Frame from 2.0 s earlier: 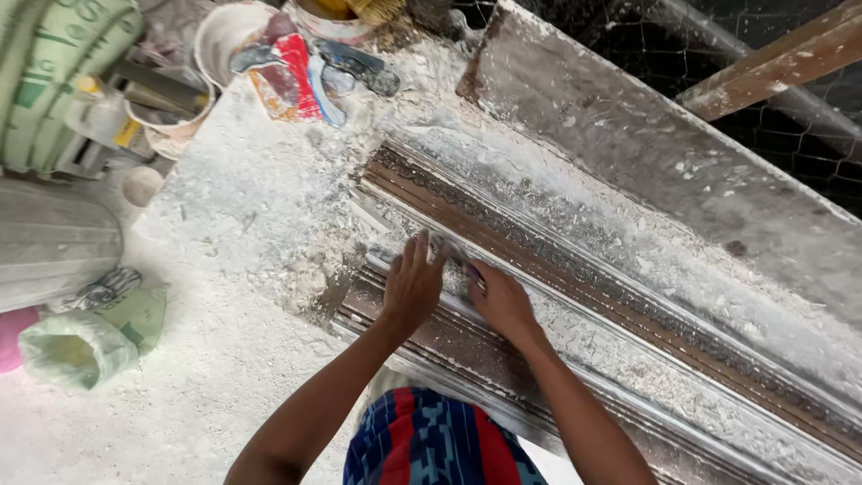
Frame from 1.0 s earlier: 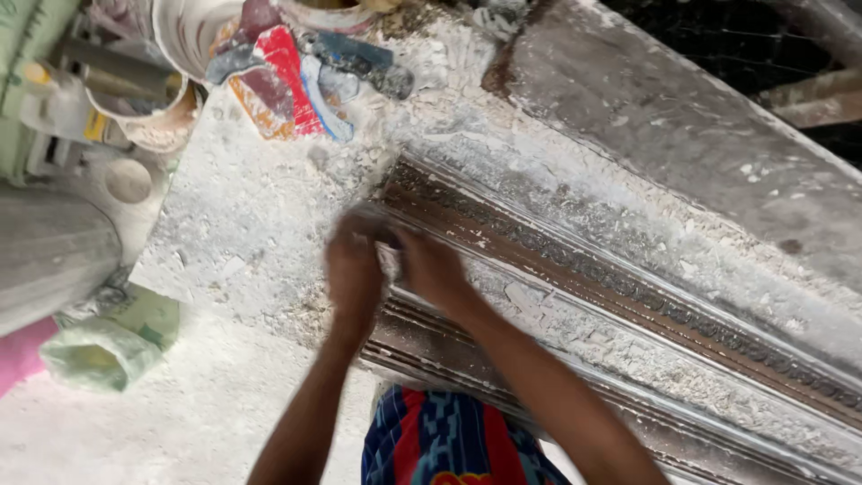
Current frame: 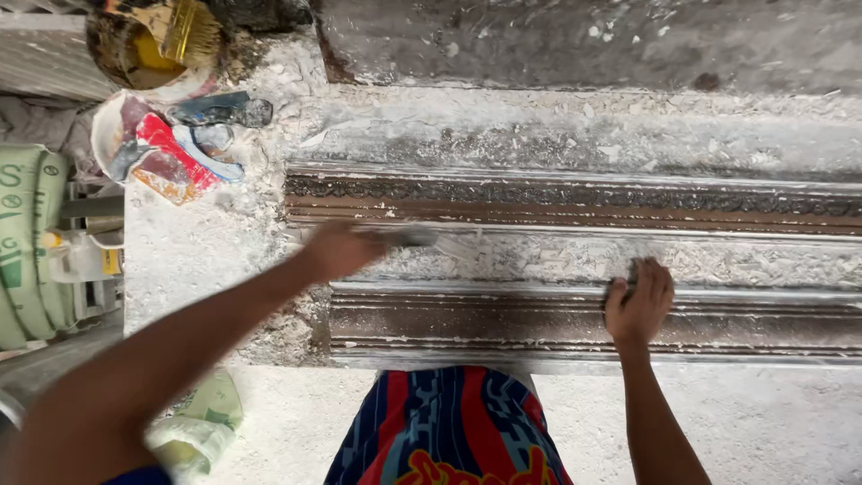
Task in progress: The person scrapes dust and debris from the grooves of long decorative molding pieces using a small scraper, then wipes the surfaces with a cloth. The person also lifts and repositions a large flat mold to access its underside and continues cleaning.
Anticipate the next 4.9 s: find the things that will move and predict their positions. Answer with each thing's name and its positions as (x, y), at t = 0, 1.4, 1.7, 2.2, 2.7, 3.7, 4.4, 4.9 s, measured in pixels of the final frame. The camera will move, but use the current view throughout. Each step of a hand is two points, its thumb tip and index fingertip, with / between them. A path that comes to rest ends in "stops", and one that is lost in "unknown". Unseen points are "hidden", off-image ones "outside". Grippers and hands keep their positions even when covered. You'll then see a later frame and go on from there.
putty knife with purple handle: (397, 238) (572, 237) (680, 233) (836, 226) outside outside outside outside
left hand: (385, 244)/(406, 233) (550, 247)/(572, 231) (799, 228)/(785, 226) (817, 234)/(810, 229) (854, 242)/outside outside outside outside
right hand: (623, 277)/(639, 258) (595, 287)/(600, 276) (629, 309)/(638, 293) (727, 306)/(779, 280) outside outside outside outside

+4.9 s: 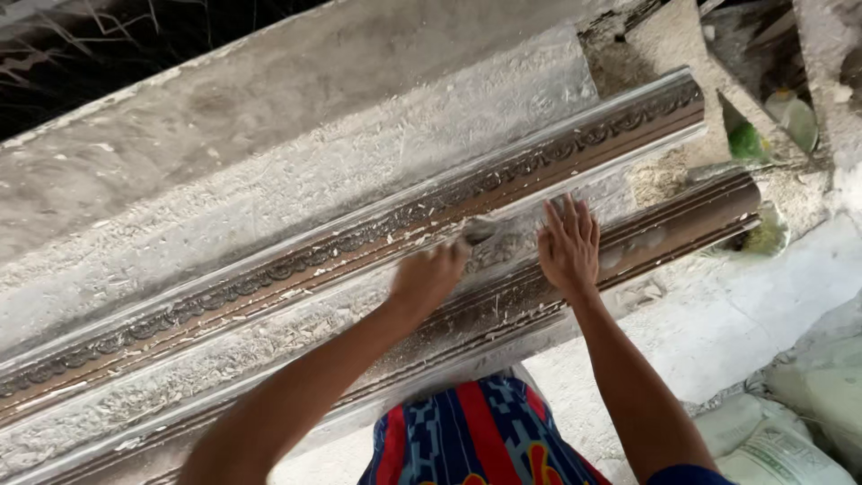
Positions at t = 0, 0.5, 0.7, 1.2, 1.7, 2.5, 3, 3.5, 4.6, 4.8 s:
putty knife with purple handle: (470, 236) (445, 247) (570, 199) (386, 276) (537, 207) (669, 155) (524, 208) (791, 143) outside outside
left hand: (433, 264)/(446, 240) (431, 257)/(447, 236) (537, 222)/(541, 229) (341, 290)/(364, 259) (482, 227)/(497, 202) (615, 172)/(624, 159) (482, 222)/(479, 204) (725, 146)/(729, 140) outside outside
right hand: (544, 228)/(549, 198) (540, 232)/(553, 204) (537, 235)/(551, 208) (621, 209)/(623, 187) (612, 209)/(614, 189) (602, 217)/(607, 198) (608, 209)/(613, 188) (612, 200)/(639, 174) (267, 419)/(273, 411) (213, 463)/(213, 453)

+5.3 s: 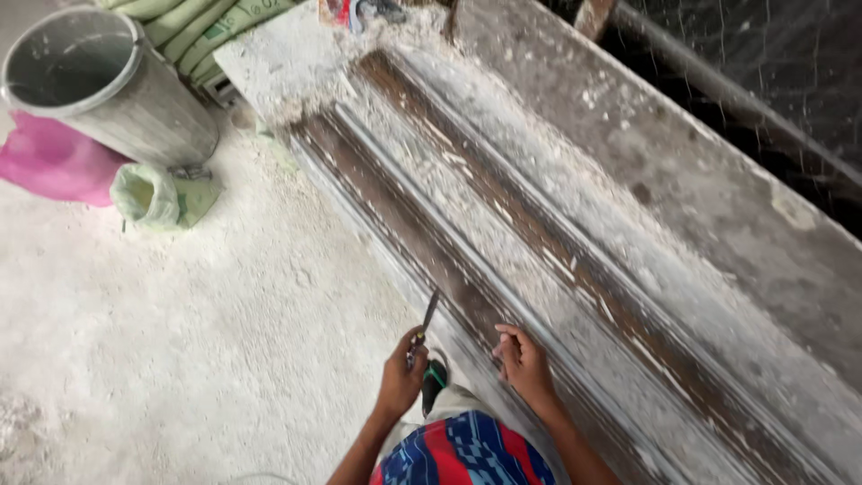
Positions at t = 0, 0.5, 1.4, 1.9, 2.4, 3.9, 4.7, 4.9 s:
putty knife with purple handle: (426, 322) (362, 153) (322, 74) stops
long brown molding with ornate pattern: (593, 290) (593, 290) (596, 337) (595, 351) (570, 352) (634, 263) (668, 229) (657, 215)
left hand: (422, 350)/(420, 330) (368, 198)/(366, 182) (391, 85)/(390, 80) (410, 95)/(405, 96) (434, 229)/(436, 231) (516, 114)/(536, 124) (538, 120)/(556, 93) (453, 161)/(459, 136)
right hand: (503, 339)/(498, 329) (526, 284)/(524, 286) (548, 300)/(538, 304) (566, 286)/(553, 299) (565, 260)/(550, 271) (825, 364)/(836, 384) (642, 349)/(645, 361) (532, 395)/(554, 401)

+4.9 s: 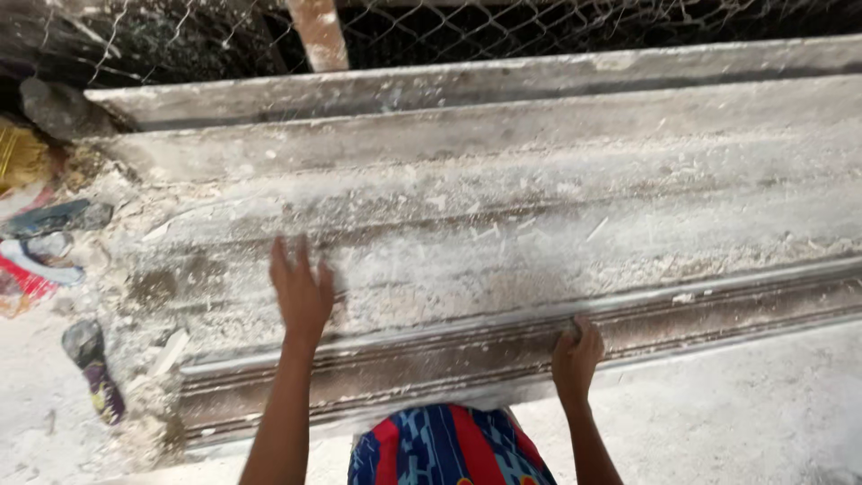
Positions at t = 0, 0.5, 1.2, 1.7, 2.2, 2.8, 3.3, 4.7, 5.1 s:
putty knife with purple handle: (93, 368) (93, 368) (93, 368) (93, 368) (93, 368) (93, 368) (93, 368) (93, 368) (123, 356)
long brown molding with straight grooves: (552, 341) (556, 339) (560, 316) (576, 328) (576, 326) (555, 132) (497, 124) (290, 127) (290, 127)
left hand: (320, 264)/(297, 238) (213, 386)/(194, 379) (417, 420)/(414, 419) (435, 339)/(454, 314) (393, 385)/(420, 354) (353, 163)/(369, 151) (376, 132)/(370, 113) (36, 284)/(22, 287) (152, 338)/(145, 324)
right hand: (566, 331)/(578, 317) (546, 357)/(575, 355) (555, 270)/(560, 283) (546, 287)/(571, 298) (760, 303)/(806, 301) (710, 121)/(757, 118) (685, 89)/(699, 96) (162, 423)/(163, 392) (178, 398)/(180, 391)

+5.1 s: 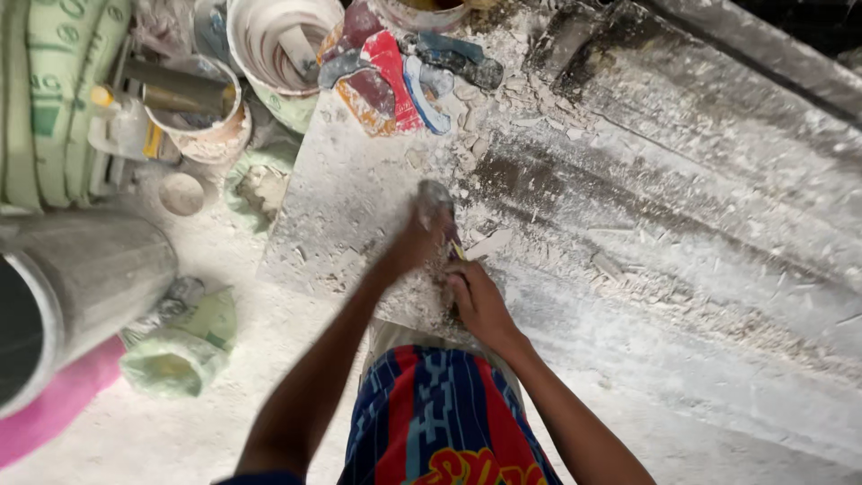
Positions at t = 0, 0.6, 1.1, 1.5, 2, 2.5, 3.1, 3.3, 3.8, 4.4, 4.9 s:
putty knife with purple handle: (446, 226) (233, 248) (463, 273) (363, 287) (348, 301) (356, 237) (443, 247) (392, 212) (337, 177) (427, 160) (473, 159)
left hand: (443, 213)/(421, 189) (205, 280)/(225, 247) (414, 270)/(446, 260) (324, 284)/(356, 283) (316, 304)/(356, 300) (308, 242)/(343, 249) (391, 245)/(428, 244) (352, 220)/(385, 223) (283, 188)/(335, 188) (395, 173)/(428, 165) (428, 177)/(453, 166)
right hand: (450, 280)/(446, 272) (540, 363)/(542, 345) (526, 382)/(531, 365) (507, 380)/(520, 368) (547, 346)/(564, 338) (585, 331)/(599, 330) (578, 330)/(591, 333) (576, 331)/(591, 335) stops

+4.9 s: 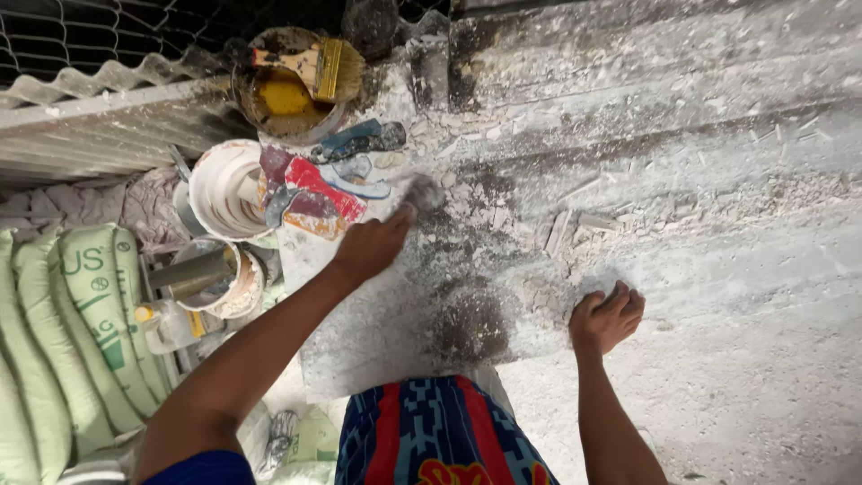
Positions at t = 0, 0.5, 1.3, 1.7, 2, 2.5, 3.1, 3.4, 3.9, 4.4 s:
putty knife with purple handle: (411, 207) (395, 235) (387, 242) (430, 220) (453, 174) (424, 147) (424, 160) (447, 156) (503, 185) (563, 175)
flat orange plastic scraper: (314, 220) (314, 220) (303, 213) (304, 214) (283, 250) (282, 267) (288, 274) (344, 266) (401, 195) hidden
left hand: (389, 239)/(404, 218) (381, 253)/(378, 235) (292, 197)/(271, 198) (287, 192)/(276, 198) (271, 222)/(256, 224) (280, 231)/(265, 233) (294, 248)/(276, 246) (352, 245)/(333, 229) (428, 170)/(409, 147) (431, 184)/(414, 151)
right hand: (601, 294)/(621, 283) (607, 291)/(626, 279) (397, 247)/(396, 223) (421, 247)/(421, 246) (448, 207)/(459, 182) (425, 177)/(434, 161) (426, 184)/(435, 171) (450, 180)/(456, 161) (513, 212)/(515, 188) (582, 200)/(573, 178)

